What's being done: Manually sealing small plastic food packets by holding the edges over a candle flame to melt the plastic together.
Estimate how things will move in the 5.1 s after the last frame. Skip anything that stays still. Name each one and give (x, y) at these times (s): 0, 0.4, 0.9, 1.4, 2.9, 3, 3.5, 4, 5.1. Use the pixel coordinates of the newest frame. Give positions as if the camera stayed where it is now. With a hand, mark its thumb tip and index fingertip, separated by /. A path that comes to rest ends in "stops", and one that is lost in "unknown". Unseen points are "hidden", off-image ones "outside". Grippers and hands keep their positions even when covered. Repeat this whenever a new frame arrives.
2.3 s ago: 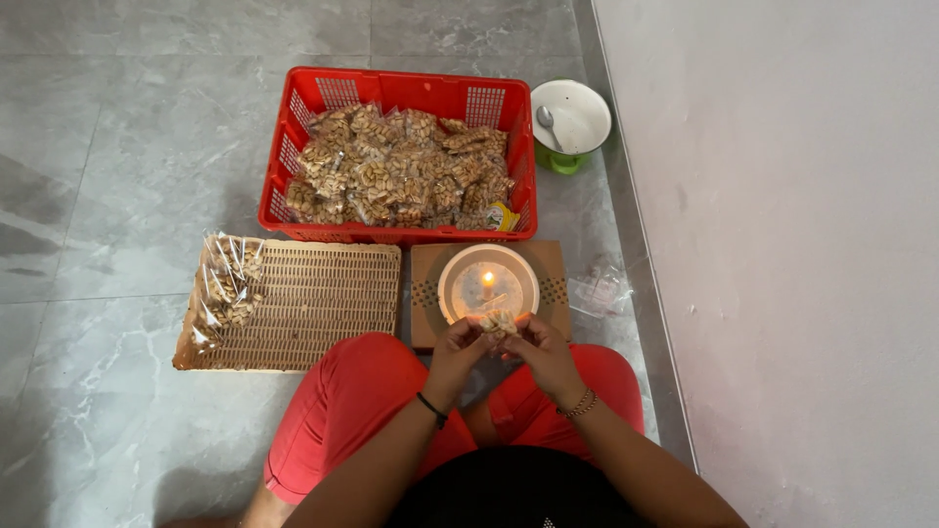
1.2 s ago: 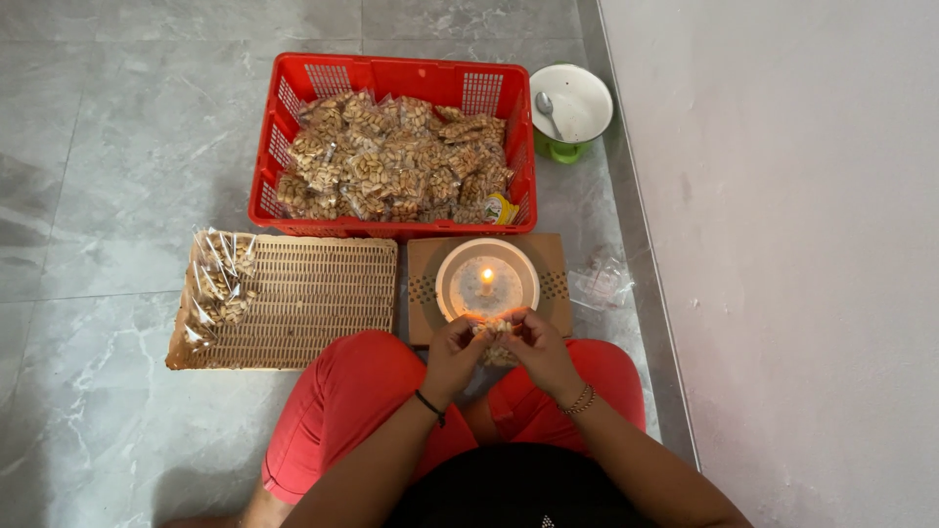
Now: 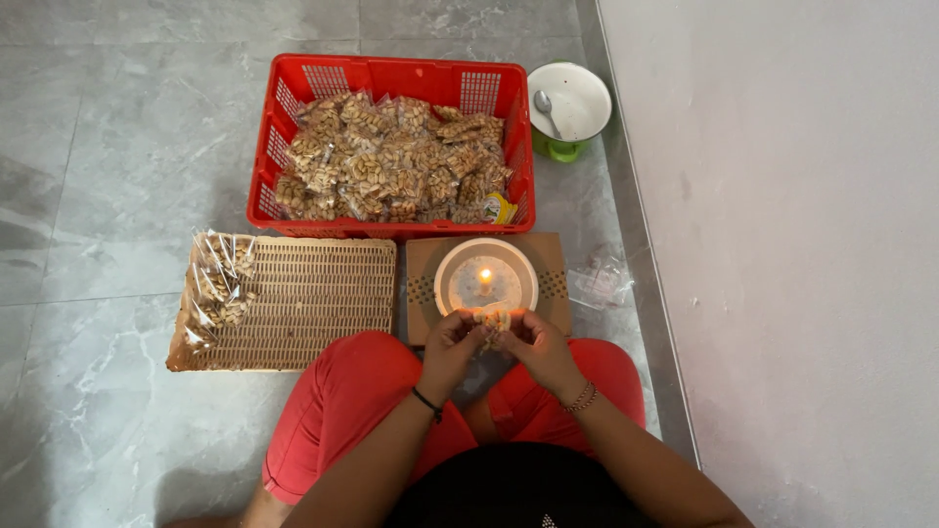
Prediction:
small clear packet of nut snack: (494, 324) (494, 320) (491, 326) (482, 316) (495, 331) (494, 333) (386, 252) hidden hidden
small clear packet of nut snack: (229, 311) (229, 311) (229, 311) (229, 311) (229, 311) (229, 311) (229, 311) (229, 311) (262, 313)
left hand: (489, 326)/(481, 321) (492, 329)/(483, 333) (501, 342)/(487, 320) (487, 326)/(481, 308) (493, 331)/(491, 322) (491, 330)/(487, 318) (384, 250)/(374, 255) (365, 253)/(365, 249) (277, 325)/(259, 307)
right hand: (496, 334)/(498, 327) (495, 335)/(506, 334) (496, 340)/(503, 328) (500, 334)/(504, 325) (500, 340)/(506, 337) (501, 339)/(502, 333) (519, 347)/(512, 337) stops

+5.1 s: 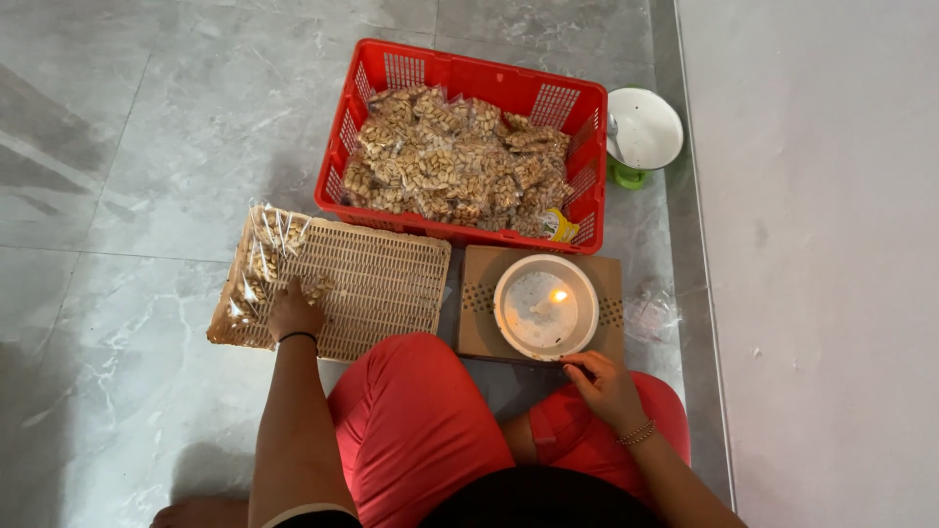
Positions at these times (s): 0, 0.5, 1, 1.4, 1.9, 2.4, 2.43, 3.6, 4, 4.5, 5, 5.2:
small clear packet of nut snack: (305, 293) (319, 294) (393, 320) (575, 399) (585, 386) (576, 378) (576, 378) (585, 375) (592, 376) (618, 396) stops
left hand: (314, 308)/(298, 286) (323, 310)/(313, 294) (403, 327)/(397, 298) (569, 409)/(574, 373) (347, 280)/(322, 257) (353, 281)/(356, 269) (351, 280)/(355, 268) (332, 276)/(331, 274) (538, 367)/(545, 352) (591, 400)/(591, 386) (589, 397)/(589, 386) (591, 402)/(591, 394)
right hand: (569, 368)/(561, 365) (569, 367)/(561, 364) (565, 371)/(556, 366) (572, 365)/(543, 376) (588, 363)/(563, 355) stops

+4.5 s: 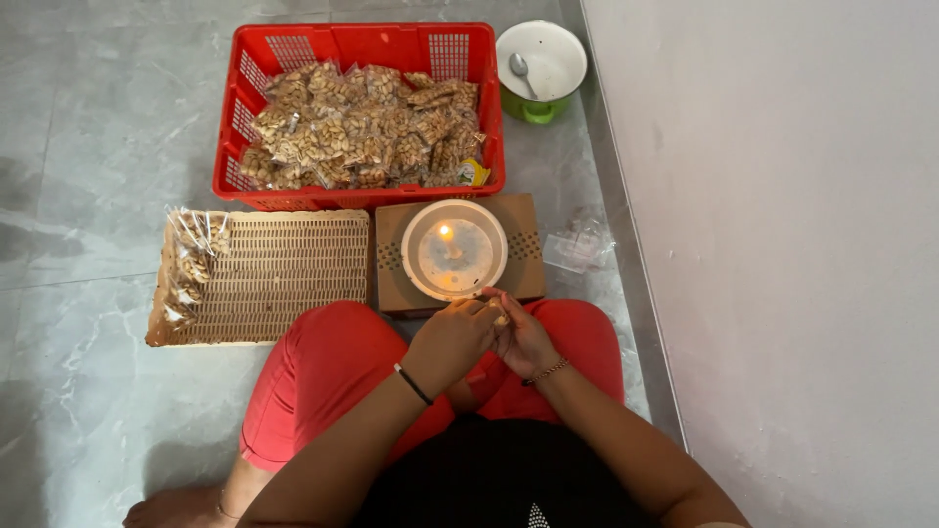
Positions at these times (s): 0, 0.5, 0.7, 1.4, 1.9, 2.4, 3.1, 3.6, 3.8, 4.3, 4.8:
small clear packet of nut snack: (499, 314) (499, 317) (500, 314) (503, 317) (494, 323) (466, 323) (475, 316) (470, 314) (465, 316) stops
left hand: (494, 328)/(495, 315) (491, 325)/(493, 316) (491, 329)/(492, 322) (493, 480)/(525, 453) (471, 347)/(485, 292) (457, 323)/(463, 305) (475, 307)/(476, 295) (477, 302)/(474, 291) (470, 291)/(469, 286) (482, 297)/(476, 283) (472, 291)/(469, 287)
right hand: (505, 295)/(486, 291) (503, 293)/(484, 292) (503, 295)/(484, 292) (510, 299)/(490, 295) (494, 300)/(481, 321) (473, 306)/(458, 304) (484, 311)/(487, 317) (481, 308)/(486, 299) (482, 302)/(490, 305) (479, 297)/(488, 303) (470, 296)/(475, 294)

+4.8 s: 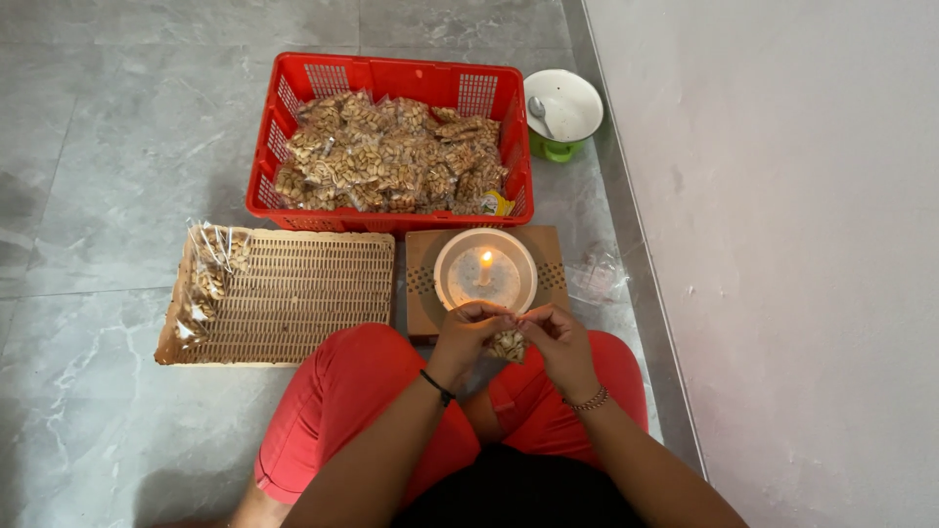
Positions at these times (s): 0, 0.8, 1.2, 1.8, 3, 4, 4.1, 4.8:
small clear packet of nut snack: (506, 343) (514, 339) (511, 339) (511, 339) (505, 325) (486, 304) stops
left hand: (518, 318)/(512, 314) (508, 317)/(505, 307) (504, 316)/(502, 307) (515, 316)/(506, 310) (506, 309)/(505, 306) (469, 289)/(468, 290) (468, 287)/(468, 288) (462, 282)/(460, 287)
right hand: (515, 323)/(520, 321) (527, 320)/(527, 311) (528, 323)/(526, 314) (531, 321)/(522, 320) (521, 312)/(519, 313) (501, 283)/(498, 289) (499, 282)/(497, 287) (492, 281)/(494, 288)

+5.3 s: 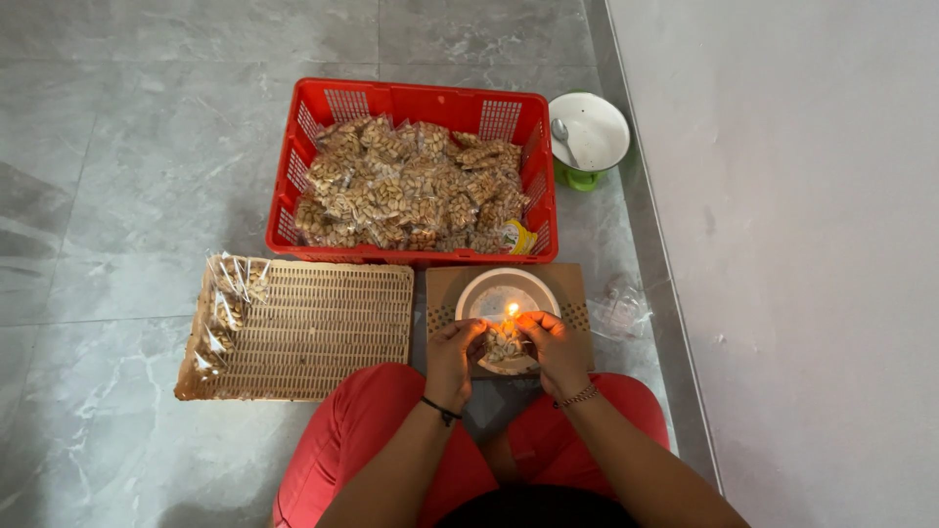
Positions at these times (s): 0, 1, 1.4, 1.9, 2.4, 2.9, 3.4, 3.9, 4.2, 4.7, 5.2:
small clear packet of nut snack: (505, 345) (520, 346) (530, 343) (527, 342) (506, 343) (530, 361) (528, 388) (527, 404) (518, 400) (518, 403) (517, 380)
left hand: (484, 322)/(484, 326) (504, 323)/(503, 322) (511, 322)/(512, 323) (507, 323)/(505, 324) (489, 324)/(487, 326) (514, 347)/(510, 341) (521, 375)/(520, 375) (525, 399)/(523, 380) (508, 387)/(506, 383) (515, 386)/(511, 383) (513, 381)/(504, 363)
right hand: (516, 319)/(515, 325) (538, 319)/(537, 320) (547, 320)/(547, 323) (543, 317)/(542, 320) (522, 322)/(521, 322) (552, 341)/(550, 343) (538, 380)/(537, 367) (538, 387)/(535, 390) (532, 401)/(528, 378) (524, 390)/(521, 390) (514, 396)/(517, 379)

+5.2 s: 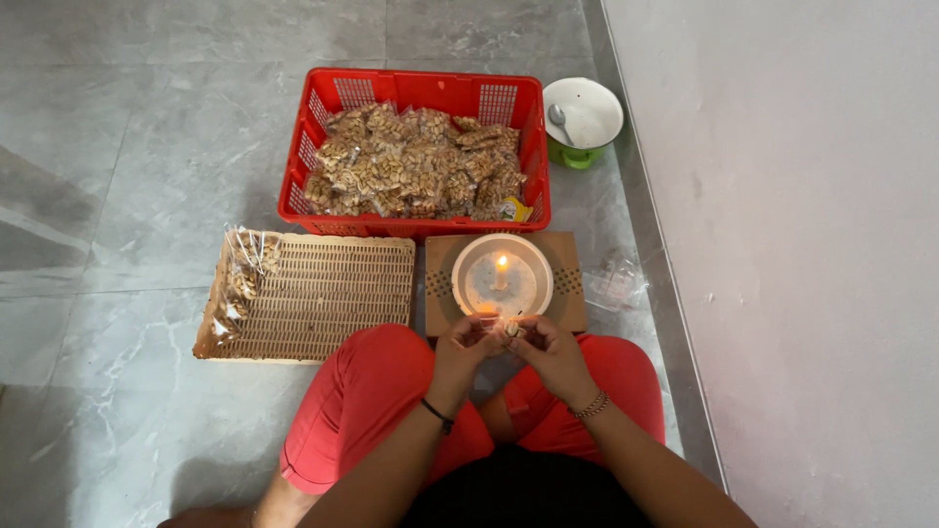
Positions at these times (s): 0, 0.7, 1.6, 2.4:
left hand: (504, 331)/(496, 316) (517, 332)/(503, 335) (501, 333)/(490, 319) (488, 323)/(493, 307)
right hand: (503, 343)/(507, 329) (516, 339)/(519, 328) (512, 334)/(519, 307) (528, 331)/(515, 331)

